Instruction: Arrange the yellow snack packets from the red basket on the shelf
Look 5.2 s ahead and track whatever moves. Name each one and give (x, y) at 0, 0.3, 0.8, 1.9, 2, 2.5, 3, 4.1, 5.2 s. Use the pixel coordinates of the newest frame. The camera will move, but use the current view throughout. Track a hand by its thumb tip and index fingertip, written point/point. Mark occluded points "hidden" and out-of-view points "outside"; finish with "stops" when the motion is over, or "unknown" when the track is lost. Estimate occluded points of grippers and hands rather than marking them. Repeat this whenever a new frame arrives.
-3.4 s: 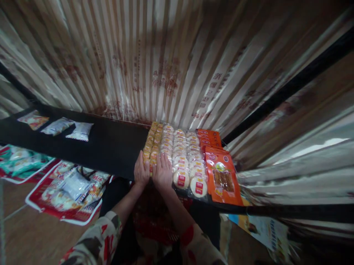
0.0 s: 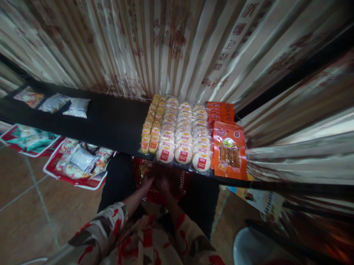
yellow snack packet with red label: hidden hidden (151, 172) (151, 177) (151, 176) (150, 181) (148, 181) (143, 175) (134, 156)
left hand: (154, 177)/(154, 175) (154, 176)/(152, 175) (151, 177)/(149, 175) (144, 169)/(147, 172) (143, 169)/(147, 173) (144, 169)/(145, 175) (142, 166)/(147, 172) (135, 164)/(140, 168) (134, 157)/(131, 152)
right hand: (158, 175)/(156, 172) (157, 177)/(154, 174) (156, 180)/(153, 176) (156, 179)/(154, 176) (156, 180)/(154, 176) (155, 179)/(154, 184) (153, 178)/(152, 184) (149, 178)/(146, 178) (135, 162)/(136, 158)

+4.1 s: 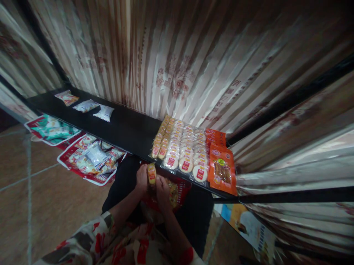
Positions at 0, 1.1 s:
yellow snack packet with red label: (152, 175) (146, 158)
left hand: (145, 166)/(149, 170) (146, 159)/(143, 155)
right hand: (158, 177)/(154, 179) (147, 162)/(147, 161)

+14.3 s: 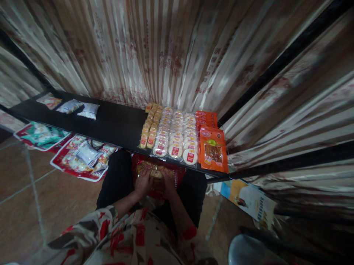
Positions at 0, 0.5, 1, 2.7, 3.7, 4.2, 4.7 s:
yellow snack packet with red label: (157, 174) (156, 177) (157, 174) (155, 179) (153, 178) (150, 176) (147, 172)
left hand: (151, 179)/(153, 170) (153, 179)/(153, 174) (152, 177)/(153, 177) (148, 173)/(153, 179) (151, 174)/(149, 174) (152, 177)/(150, 178) (150, 173)/(148, 175)

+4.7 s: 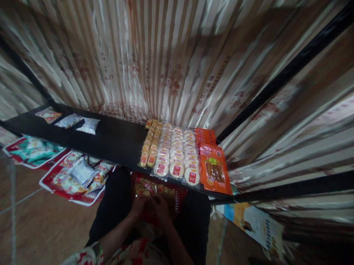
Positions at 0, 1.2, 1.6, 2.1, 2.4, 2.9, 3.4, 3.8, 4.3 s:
yellow snack packet with red label: (147, 194) (143, 187) (143, 185) (144, 183) (145, 184) (143, 179) (139, 174) (137, 168) (136, 163)
left hand: (149, 195)/(148, 198) (142, 185)/(141, 182) (142, 185)/(141, 183) (144, 184)/(142, 182) (146, 184)/(142, 182) (140, 180)/(140, 178) (137, 177)/(135, 172) (135, 171)/(133, 167) (134, 166)/(132, 162)
right hand: (150, 197)/(151, 199) (146, 188)/(146, 189) (146, 188)/(146, 190) (148, 189)/(147, 188) (148, 192)/(148, 187) (146, 185)/(146, 180) (142, 180)/(141, 173) (142, 175)/(141, 169) (139, 172)/(138, 165)

